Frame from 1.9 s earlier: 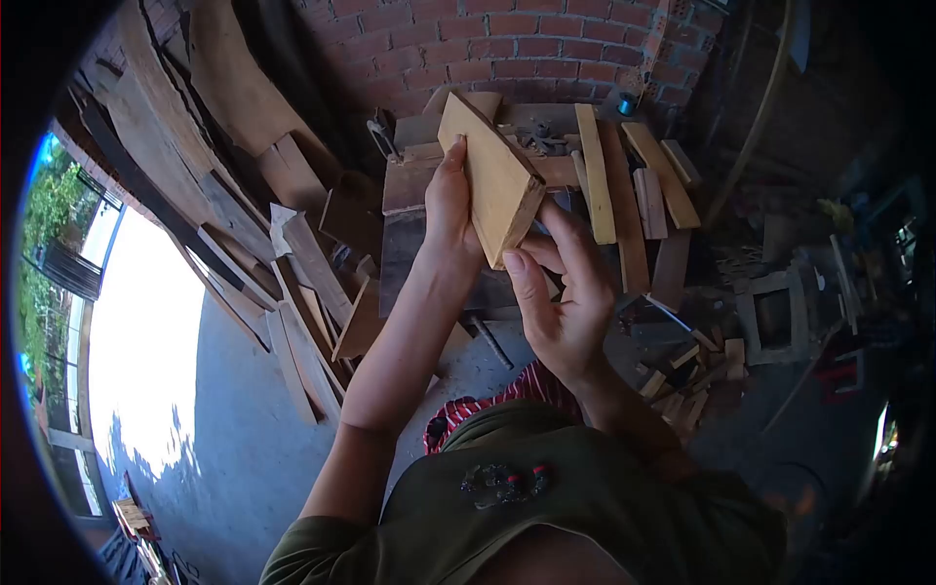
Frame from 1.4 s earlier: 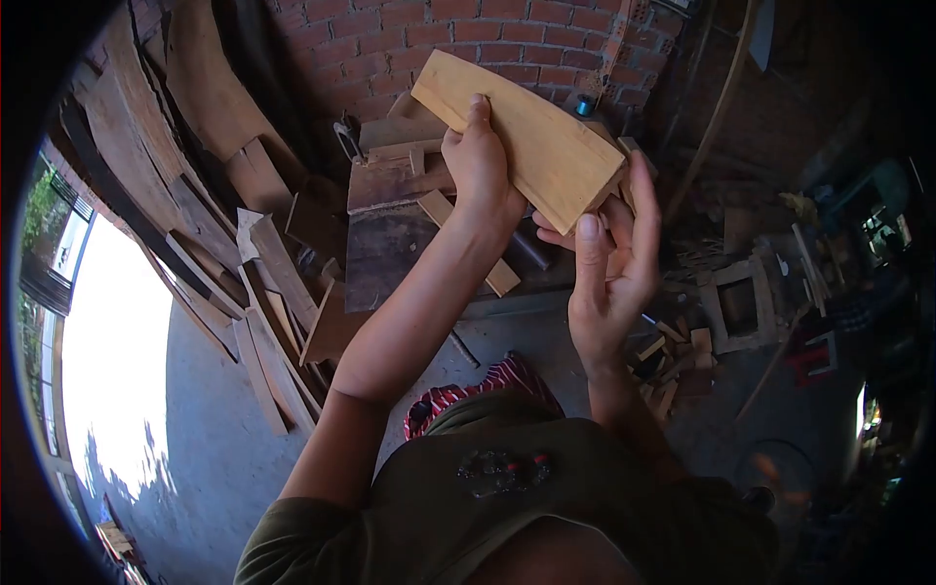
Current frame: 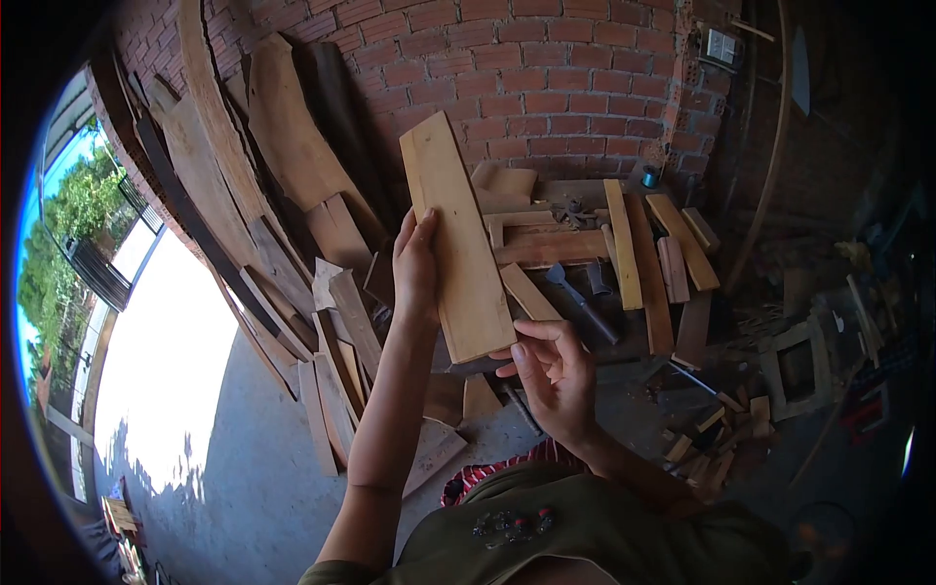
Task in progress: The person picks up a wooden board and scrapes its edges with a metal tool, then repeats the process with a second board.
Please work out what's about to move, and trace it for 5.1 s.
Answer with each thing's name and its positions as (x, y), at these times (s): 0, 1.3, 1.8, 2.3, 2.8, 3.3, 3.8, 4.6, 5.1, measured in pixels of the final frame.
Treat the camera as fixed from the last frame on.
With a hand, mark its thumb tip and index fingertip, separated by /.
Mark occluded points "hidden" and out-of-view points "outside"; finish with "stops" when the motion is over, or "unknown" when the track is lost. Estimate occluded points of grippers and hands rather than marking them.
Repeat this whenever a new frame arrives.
pale wooden board: (456, 238) (469, 249) (454, 332) (463, 358) (462, 352) stops
wide metal chisel scraper: (582, 303) (582, 303) (582, 303) (582, 303) (574, 295) (506, 380) (508, 391) (503, 387) (480, 363)
left hand: (433, 212)/(447, 202) (407, 255)/(451, 229) (454, 343)/(482, 345) (468, 377)/(492, 388) (466, 372)/(493, 381) (466, 371)/(495, 376) stops
right hand: (515, 347)/(517, 327) (523, 334)/(503, 335) (496, 389)/(502, 383) (503, 410)/(511, 400) (566, 298)/(561, 278) (509, 390)/(494, 367) (512, 399)/(493, 377) (507, 398)/(490, 375) (486, 375)/(470, 351)

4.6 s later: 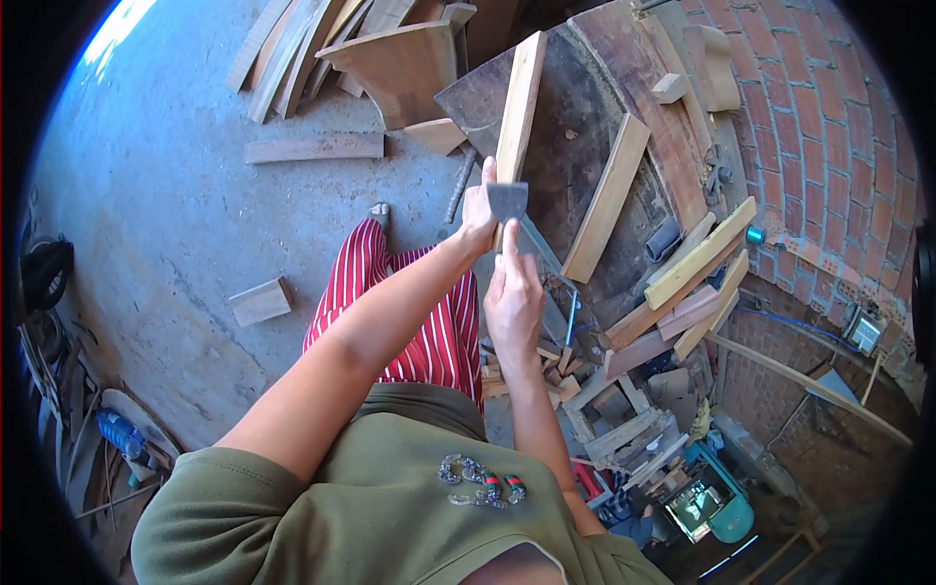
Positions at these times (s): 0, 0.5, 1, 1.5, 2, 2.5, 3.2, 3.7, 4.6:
wide metal chisel scraper: (510, 243) (524, 195) (522, 210) (524, 204) (540, 139) (521, 190) (529, 162) (534, 129) (535, 143)
right hand: (502, 264)/(517, 222) (512, 214)/(534, 171) (514, 227)/(529, 189) (512, 212)/(531, 173) (535, 140)/(543, 108) (513, 204)/(529, 160) (514, 173)/(537, 131) (531, 128)/(539, 96) (529, 145)/(538, 109)

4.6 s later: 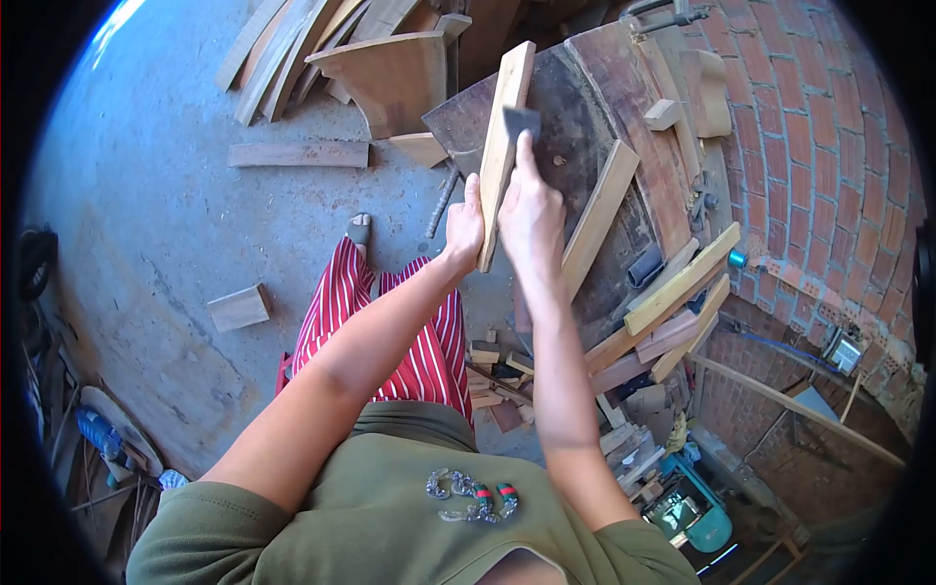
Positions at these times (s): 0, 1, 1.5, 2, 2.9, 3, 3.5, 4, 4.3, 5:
wide metal chisel scraper: (524, 175) (529, 119) (525, 158) (527, 145) (533, 110) (528, 139) (523, 170) (525, 166) (525, 179) (530, 137)
right hand: (517, 176)/(529, 137) (523, 107)/(534, 74) (522, 168)/(530, 128) (524, 145)/(536, 103) (528, 103)/(538, 70) (523, 138)/(537, 100) (519, 176)/(532, 131) (521, 171)/(531, 128) (520, 186)/(531, 141) (527, 128)/(538, 93)

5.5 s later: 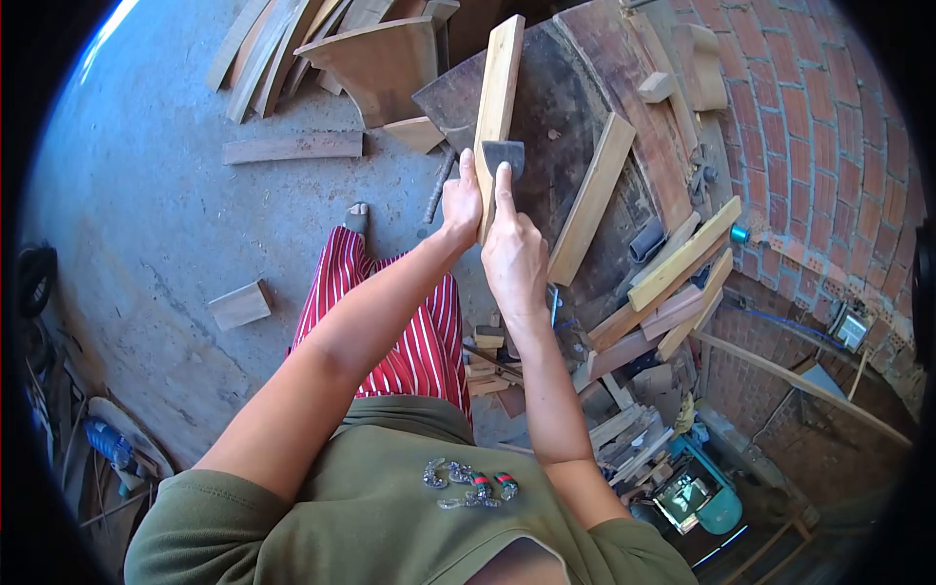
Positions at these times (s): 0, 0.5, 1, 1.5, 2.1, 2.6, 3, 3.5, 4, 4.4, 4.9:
wide metal chisel scraper: (506, 205) (502, 203) (500, 227) (503, 200) (500, 217) (506, 193) (508, 184) (515, 153) (500, 208) (504, 197) (520, 132)
right hand: (503, 227)/(513, 171) (497, 215)/(512, 165) (493, 248)/(506, 198) (496, 212)/(511, 163) (494, 233)/(506, 181) (498, 207)/(510, 150) (499, 191)/(516, 141) (495, 157)/(520, 107) (493, 225)/(508, 172) (498, 202)/(513, 150) (513, 130)/(526, 83)

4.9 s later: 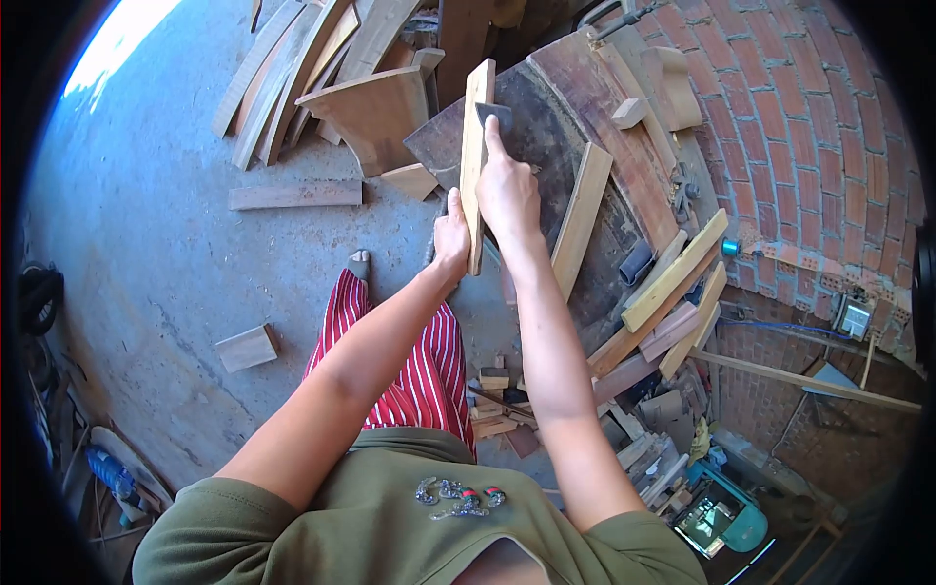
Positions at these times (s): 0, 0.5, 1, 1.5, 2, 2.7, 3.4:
pale wooden board: (472, 164) (473, 165) (474, 166) (476, 167) (475, 167) (478, 167) (604, 139)
wide metal chisel scraper: (499, 167) (497, 167) (496, 189) (502, 134) (499, 128) (513, 104) (658, 313)
left hand: (452, 191)/(473, 222) (451, 191)/(473, 224) (451, 195)/(477, 228) (452, 194)/(473, 235) (450, 193)/(471, 234) (452, 190)/(472, 230) (573, 185)/(563, 205)
right hand: (492, 165)/(501, 122) (492, 172)/(497, 126) (490, 196)/(495, 148) (498, 134)/(501, 90) (496, 128)/(500, 85) (504, 74)/(505, 49) (648, 239)/(625, 214)

